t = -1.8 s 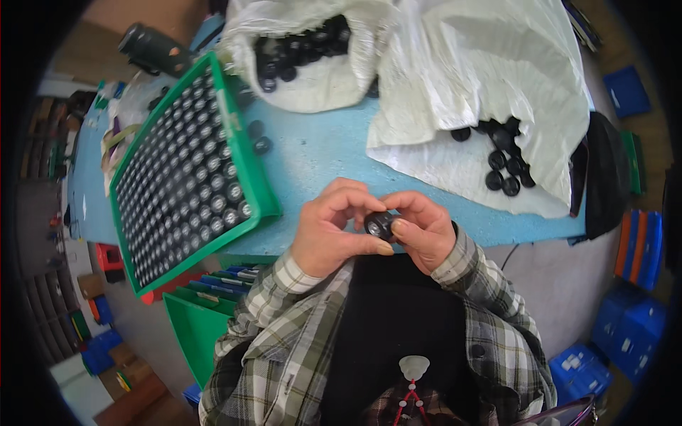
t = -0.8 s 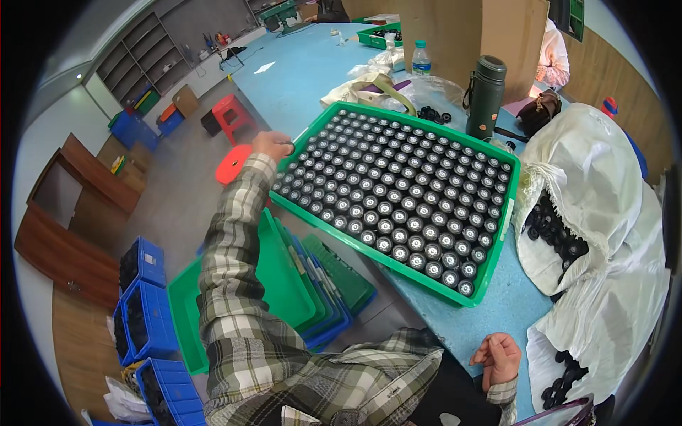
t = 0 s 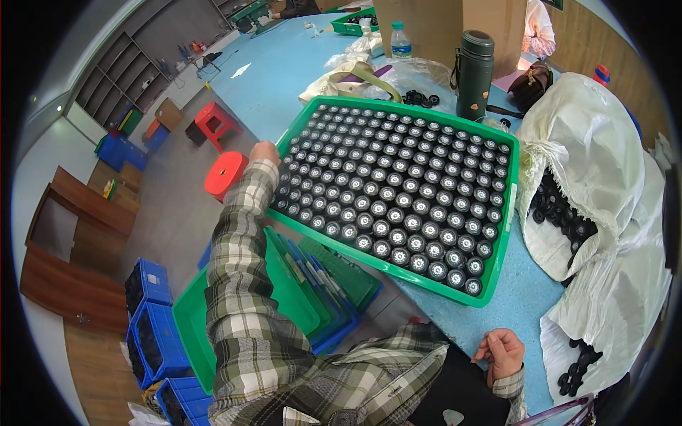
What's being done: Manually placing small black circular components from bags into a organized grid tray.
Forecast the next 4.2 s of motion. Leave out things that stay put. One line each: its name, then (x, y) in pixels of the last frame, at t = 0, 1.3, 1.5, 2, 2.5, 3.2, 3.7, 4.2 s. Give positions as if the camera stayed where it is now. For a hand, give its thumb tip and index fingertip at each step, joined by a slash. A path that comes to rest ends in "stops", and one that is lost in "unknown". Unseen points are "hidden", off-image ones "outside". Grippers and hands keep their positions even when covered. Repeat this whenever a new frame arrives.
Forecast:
black toy wheel with silver hub: hidden hidden hidden (526, 254) (526, 274) (539, 349) (532, 359) (526, 360)
black round wheel piece: (574, 337) (574, 337) (574, 337) (561, 338) (556, 343) (550, 368) (538, 373) (533, 370)
left hand: (275, 159)/(274, 154) (508, 201)/(509, 193) (510, 200)/(512, 191) (531, 255)/(534, 248) (522, 282)/(533, 267) (538, 351)/(546, 336) (525, 368)/(539, 344) (514, 376)/(534, 349)
right hand: (493, 334)/(488, 337) (534, 375)/(532, 375) (561, 365)/(562, 364) (558, 344)/(564, 344) (549, 346)/(564, 342) (554, 371)/(553, 357) (547, 370)/(540, 362) (543, 367)/(534, 361)

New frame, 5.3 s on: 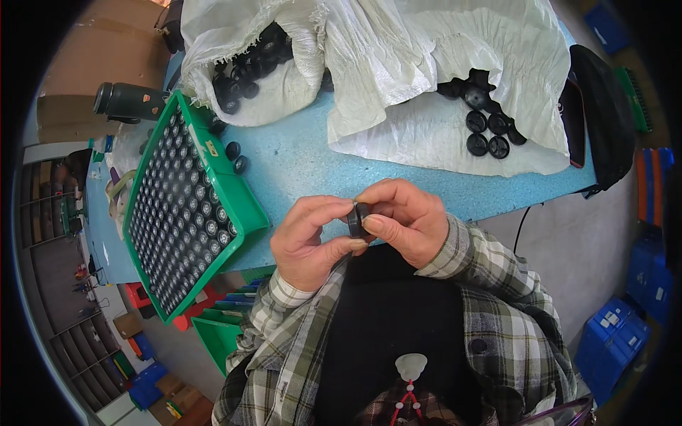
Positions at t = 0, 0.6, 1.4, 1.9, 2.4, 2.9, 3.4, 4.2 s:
black toy wheel with silver hub: (355, 220) (349, 216) (136, 285) hidden hidden hidden hidden hidden
black round wheel piece: (364, 220) (358, 215) (137, 287) hidden hidden hidden hidden hidden
left hand: (360, 242)/(346, 205) (366, 234)/(347, 195) (137, 283)/(132, 283) (152, 274)/(148, 272) (149, 274)/(149, 268) (149, 303)/(147, 297) (149, 291)/(145, 285) (157, 282)/(151, 266)
right hand: (373, 221)/(363, 204) (367, 206)/(354, 194) (331, 222)/(333, 219) stops

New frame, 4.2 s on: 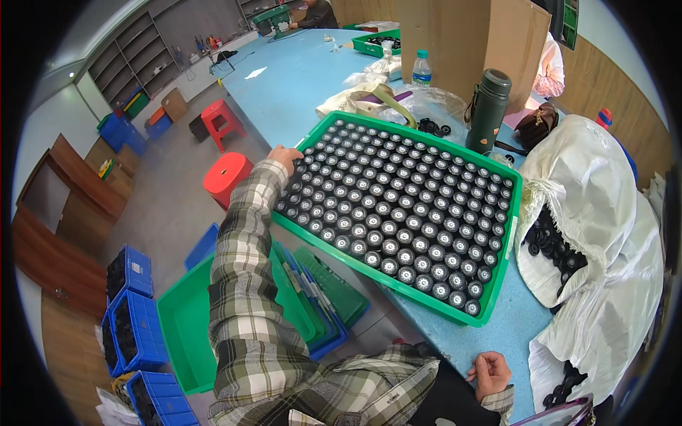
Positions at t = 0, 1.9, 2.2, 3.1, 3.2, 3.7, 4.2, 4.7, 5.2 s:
left hand: (285, 168)/(301, 155) (322, 130)/(324, 125) (321, 129)/(324, 124) (324, 128)/(327, 119) (321, 125)/(323, 115) (320, 114)/(324, 112) (536, 265)/(536, 263) (513, 239)/(516, 229) (530, 272)/(535, 262)

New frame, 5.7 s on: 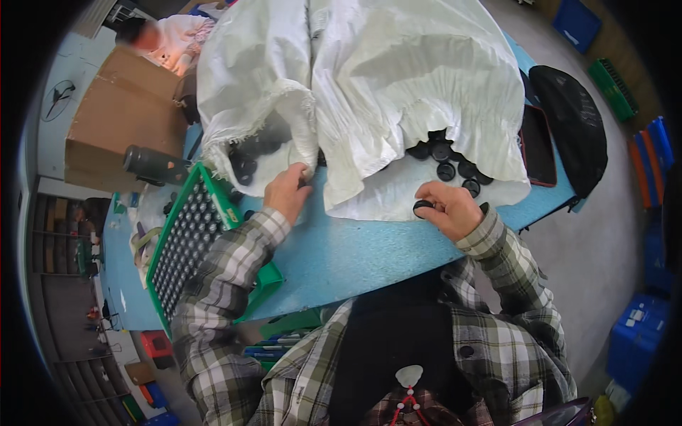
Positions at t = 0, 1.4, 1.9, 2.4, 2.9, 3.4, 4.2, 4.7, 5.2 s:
black toy wheel with silver hub: (303, 178) (346, 239) (353, 239) (349, 241) (350, 250) (352, 252) (354, 259) (357, 241) (221, 295)
black round wheel piece: (423, 209) (372, 235) (381, 230) (372, 245) (368, 253) (363, 251) (361, 257) (357, 248) (223, 298)
left hand: (308, 189)/(304, 169) (359, 255)/(342, 215) (363, 254)/(351, 223) (347, 259)/(344, 224) (356, 270)/(346, 231) (358, 274)/(349, 238) (364, 280)/(351, 247) (367, 256)/(352, 231) (227, 301)/(215, 291)
right hand: (425, 211)/(423, 188) (385, 215)/(362, 226) (392, 219)/(374, 214) (377, 234)/(365, 231) (371, 241)/(365, 240) (365, 248)/(362, 243) (369, 272)/(360, 245) (372, 251)/(357, 238) (337, 266)/(332, 259)

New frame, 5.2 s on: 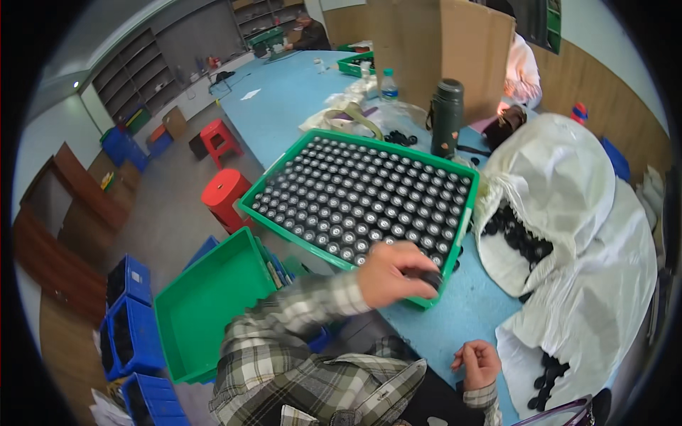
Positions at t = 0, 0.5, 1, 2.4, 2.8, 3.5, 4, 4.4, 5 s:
black toy wheel with silver hub: (429, 278) (296, 138) hidden hidden hidden hidden hidden hidden hidden
black round wheel piece: (429, 283) (296, 141) hidden hidden hidden hidden hidden hidden hidden
left hand: (426, 286)/(431, 269) (294, 141)/(289, 136) (296, 149)/(294, 144) (295, 144)/(293, 145) (297, 144)/(295, 145) (297, 149)/(294, 146) stops

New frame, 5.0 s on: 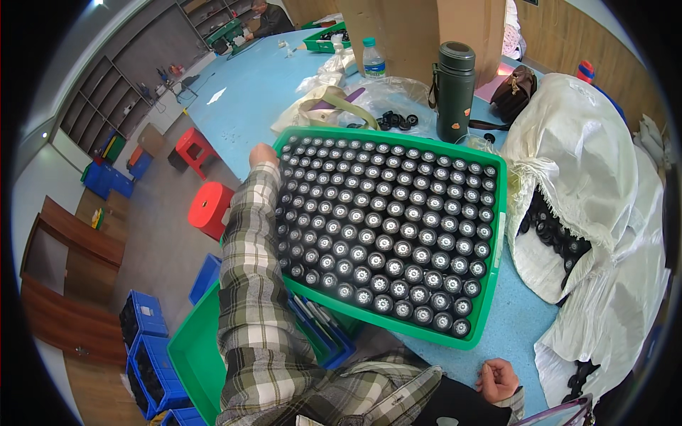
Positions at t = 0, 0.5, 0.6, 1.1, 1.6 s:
left hand: (273, 158)/(273, 155) (273, 159)/(273, 154) (271, 158)/(271, 154) (221, 178)/(221, 171) (253, 264)/(252, 251)

